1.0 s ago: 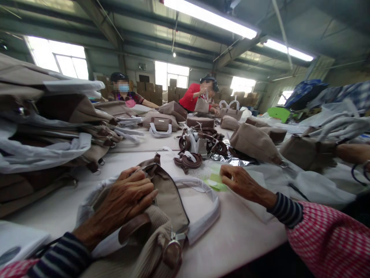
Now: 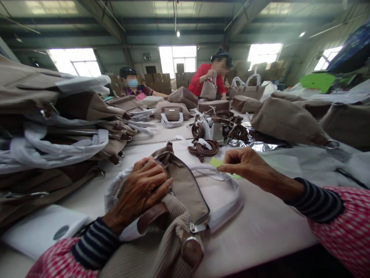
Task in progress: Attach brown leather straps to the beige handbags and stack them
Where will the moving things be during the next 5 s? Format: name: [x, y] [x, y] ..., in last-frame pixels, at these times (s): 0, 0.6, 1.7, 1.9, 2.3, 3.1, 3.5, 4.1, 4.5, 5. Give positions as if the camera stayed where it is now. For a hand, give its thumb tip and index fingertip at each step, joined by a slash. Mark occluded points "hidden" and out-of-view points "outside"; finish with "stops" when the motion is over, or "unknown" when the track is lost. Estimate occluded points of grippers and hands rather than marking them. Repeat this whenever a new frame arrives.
beige corduroy handbag: [168, 215] [168, 219] [163, 223] [165, 218] [168, 218] [169, 217] [165, 229] [156, 230] [161, 229] [158, 232]
small green paper slip: [216, 162] [173, 178] [172, 184] [172, 184] [171, 183] [170, 182] hidden hidden hidden hidden
left hand: [171, 180]/[165, 190] [170, 179]/[162, 193] [166, 178]/[154, 196] [165, 179]/[154, 197] [166, 179]/[155, 197] [166, 180]/[156, 197] [174, 181]/[161, 196] [163, 182]/[158, 181] [160, 182]/[159, 183] [165, 184]/[165, 190]
right hand: [216, 168]/[229, 171] [176, 178]/[176, 183] [176, 177]/[176, 183] [182, 185]/[181, 192] [179, 193]/[174, 193] [182, 198]/[177, 198] [177, 192]/[169, 189] [180, 192]/[169, 193] [179, 193]/[173, 195] [176, 196]/[178, 200]

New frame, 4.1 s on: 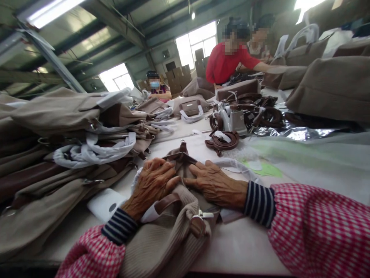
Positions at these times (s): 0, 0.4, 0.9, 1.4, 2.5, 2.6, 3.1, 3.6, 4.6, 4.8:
beige corduroy handbag: [173, 216] [176, 216] [174, 218] [168, 234] [194, 191] [192, 196] [174, 223] [177, 217] [181, 197] [182, 196]
left hand: [177, 176]/[175, 175] [175, 176]/[176, 177] [177, 178]/[180, 183] [190, 209]/[183, 220] [182, 168]/[193, 158] [176, 170]/[190, 162] [189, 184]/[185, 183] [181, 174]/[183, 177] [185, 164]/[187, 169] [185, 163]/[187, 167]
right hand: [194, 186]/[185, 186] [194, 186]/[188, 188] [191, 189]/[193, 193] [190, 187]/[193, 189] [188, 179]/[193, 175] [188, 176]/[189, 172] [191, 171]/[194, 173] [193, 171]/[193, 171] [190, 166]/[189, 165] [193, 164]/[190, 156]

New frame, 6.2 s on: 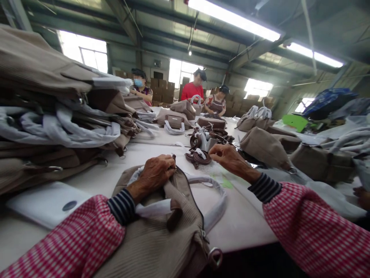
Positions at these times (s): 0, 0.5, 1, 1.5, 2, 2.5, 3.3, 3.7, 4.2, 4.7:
beige corduroy handbag: [162, 220] [158, 224] [158, 229] [162, 229] [160, 231] [160, 218] [162, 212] [163, 218] [160, 221] [161, 222]
coiled brown leather strap: [199, 158] [195, 158] [205, 193] [205, 196] [197, 194] [208, 213] [208, 215] [210, 214] [211, 215] [210, 210]
left hand: [174, 169]/[173, 171] [178, 179]/[176, 182] [178, 177]/[175, 179] stops
right hand: [212, 155]/[210, 157] [202, 162]/[197, 157] [220, 198]/[211, 204] [202, 189]/[198, 189] [192, 190]/[196, 196] [191, 180]/[191, 179] [197, 211]/[196, 204] [198, 200]/[199, 200] [203, 200]/[199, 197] [200, 181]/[196, 176]

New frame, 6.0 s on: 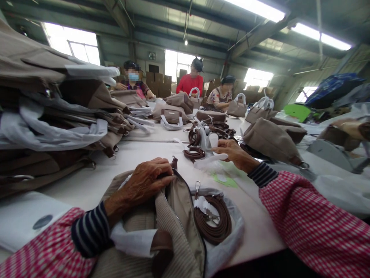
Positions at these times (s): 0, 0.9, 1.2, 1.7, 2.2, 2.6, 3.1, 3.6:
white rounded paper strip: [212, 160] [210, 178] [230, 205] [206, 181] [208, 168] [216, 151] [219, 159] [219, 159]
right hand: [210, 150]/[216, 152] [214, 184]/[225, 188] [221, 206]/[213, 199] [220, 189]/[223, 195] [221, 183]/[228, 191] [224, 156]/[224, 156] [222, 192]/[220, 191] [222, 192]/[223, 195]

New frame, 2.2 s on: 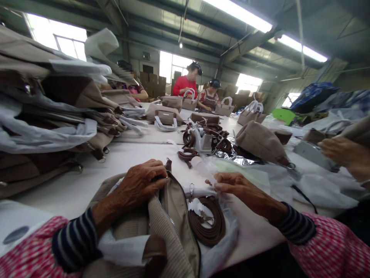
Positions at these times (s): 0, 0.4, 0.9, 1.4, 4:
beige corduroy handbag: [147, 230] [148, 233] [148, 234] [149, 234] [139, 268]
white rounded paper strip: [203, 170] [212, 153] [209, 158] stops
right hand: [215, 185]/[222, 192] [218, 158]/[218, 158] [216, 193]/[214, 193] [216, 194]/[218, 196] outside

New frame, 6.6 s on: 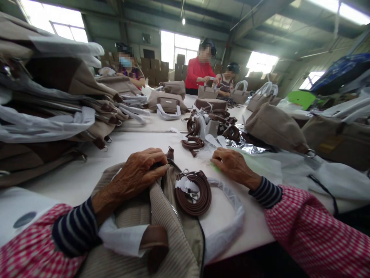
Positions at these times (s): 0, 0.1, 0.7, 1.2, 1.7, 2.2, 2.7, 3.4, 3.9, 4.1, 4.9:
beige corduroy handbag: [149, 222] [148, 222] [149, 225] [148, 231] [144, 244] [148, 238] stops
left hand: [170, 164]/[164, 172] [170, 165]/[163, 172] [170, 165]/[164, 171] [170, 166]/[164, 172] [167, 166]/[164, 171] [168, 166]/[164, 171] [167, 166]/[164, 172] [167, 164]/[163, 171] [163, 163]/[160, 170] [163, 163]/[162, 170] [161, 171]/[169, 172]
right hand: [213, 159]/[215, 164] [215, 159]/[215, 163] [230, 177]/[230, 181] [227, 162]/[230, 169] [221, 178]/[227, 183] [203, 166]/[206, 171] [200, 171]/[205, 177] [183, 175]/[182, 181] [186, 174]/[188, 180] [181, 173]/[183, 179] [178, 175]/[178, 179]

